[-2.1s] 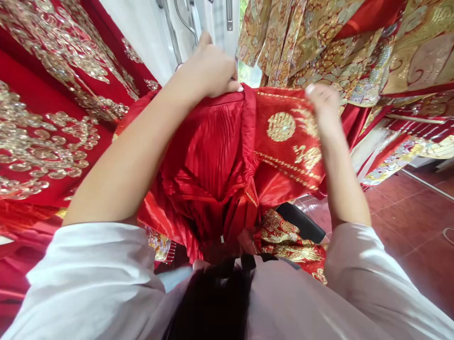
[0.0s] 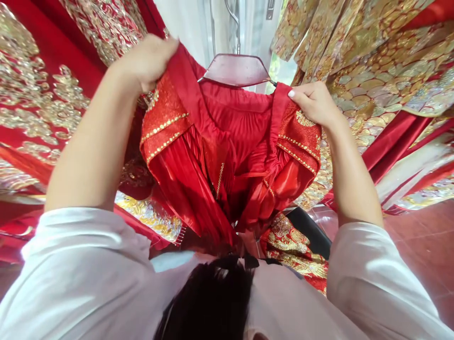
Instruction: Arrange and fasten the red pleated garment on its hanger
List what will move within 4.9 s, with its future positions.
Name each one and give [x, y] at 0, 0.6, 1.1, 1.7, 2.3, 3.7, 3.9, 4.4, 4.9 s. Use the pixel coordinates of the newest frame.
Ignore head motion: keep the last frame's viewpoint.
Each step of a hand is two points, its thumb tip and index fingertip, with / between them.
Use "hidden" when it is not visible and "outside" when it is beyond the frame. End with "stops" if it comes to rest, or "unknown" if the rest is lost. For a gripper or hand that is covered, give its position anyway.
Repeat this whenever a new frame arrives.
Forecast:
red pleated skirt: [231, 161] [236, 161] [233, 160] [239, 158] [237, 155] [237, 150] stops
left hand: [184, 17]/[174, 62] [156, 93]/[158, 117] [198, 84]/[194, 110] [191, 104]/[186, 92] [234, 210]/[237, 212] [235, 195]/[236, 196] [235, 198]/[236, 199] [236, 199]/[238, 201] [240, 200]/[239, 204]
right hand: [284, 93]/[307, 104] [292, 89]/[315, 102] [304, 93]/[292, 99] [234, 194]/[237, 200] [231, 207]/[237, 215] [231, 170]/[227, 175] [232, 171]/[229, 180] [224, 173]/[228, 179] [223, 175]/[229, 182]

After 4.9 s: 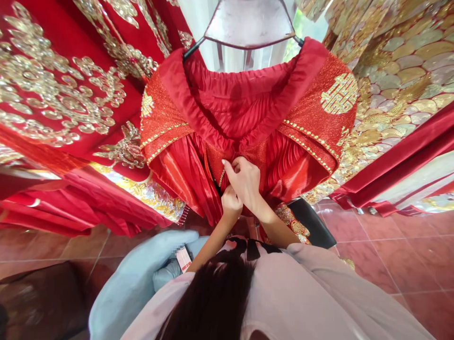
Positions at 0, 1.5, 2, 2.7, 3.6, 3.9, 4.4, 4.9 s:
red pleated skirt: [243, 134] [245, 140] [242, 140] [242, 140] [241, 137] [243, 138] [243, 142] [244, 144]
left hand: [242, 188]/[241, 193] [232, 180]/[237, 179] [249, 189]/[250, 196] [237, 170]/[229, 165] [210, 175]/[202, 167] [179, 181]/[168, 178] [244, 175]/[237, 187] [142, 106]/[150, 110]
right hand: [226, 161]/[232, 169] [258, 173]/[258, 182] [238, 182]/[238, 182] [240, 183]/[244, 187] [236, 183]/[239, 188] [242, 183]/[245, 187] [251, 176]/[250, 169] [307, 118]/[307, 120]

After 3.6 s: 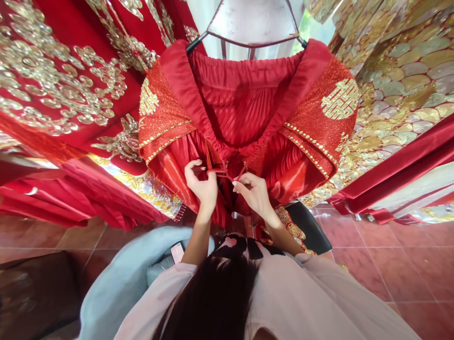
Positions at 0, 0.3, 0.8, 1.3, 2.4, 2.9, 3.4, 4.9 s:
red pleated skirt: [241, 137] [242, 138] [242, 141] [242, 144] [241, 149] [241, 149] [242, 153] [244, 150]
left hand: [208, 173]/[200, 164] [176, 178]/[166, 174] [241, 175]/[234, 186] [142, 100]/[150, 105] [230, 111]/[216, 111] [201, 113]/[205, 110] [246, 98]/[242, 106] [228, 105]/[221, 114]
right hand: [233, 183]/[236, 187] [239, 183]/[242, 186] [248, 176]/[248, 169] [307, 121]/[307, 123] [265, 109]/[270, 127] [275, 127]/[282, 131] [249, 97]/[240, 100] [274, 98]/[282, 104]

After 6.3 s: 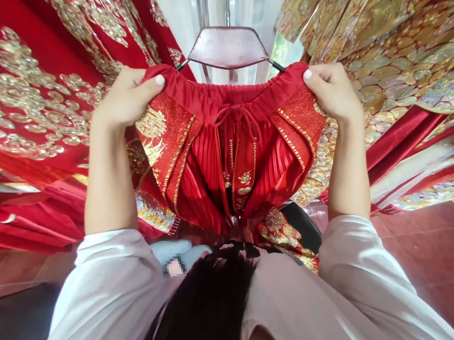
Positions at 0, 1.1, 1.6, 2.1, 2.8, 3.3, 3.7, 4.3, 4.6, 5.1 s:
red pleated skirt: [233, 146] [259, 173] stops
dark red hanger: [228, 47] hidden hidden hidden [236, 49] stops
red jacket with gold embroidery: [282, 236] [286, 240] [295, 255] [238, 235] [84, 270] [37, 235] [140, 193] [165, 181] [156, 197] [177, 173]
left hand: [166, 76]/[148, 100] [274, 221]/[274, 213] [272, 238]/[272, 239] [224, 225]/[231, 225] [109, 211]/[137, 208] [83, 141]/[84, 146] [173, 73]/[159, 89] [202, 92]/[183, 89] [232, 40]/[211, 65] [235, 67]/[227, 53]
right hand: [306, 72]/[320, 94] [282, 213]/[275, 209] [298, 228]/[293, 229] [263, 203]/[282, 198] [181, 160]/[197, 159] [141, 116]/[171, 121] [140, 109]/[185, 120] [204, 106]/[219, 122] [204, 119]/[216, 131] [278, 43]/[273, 60]

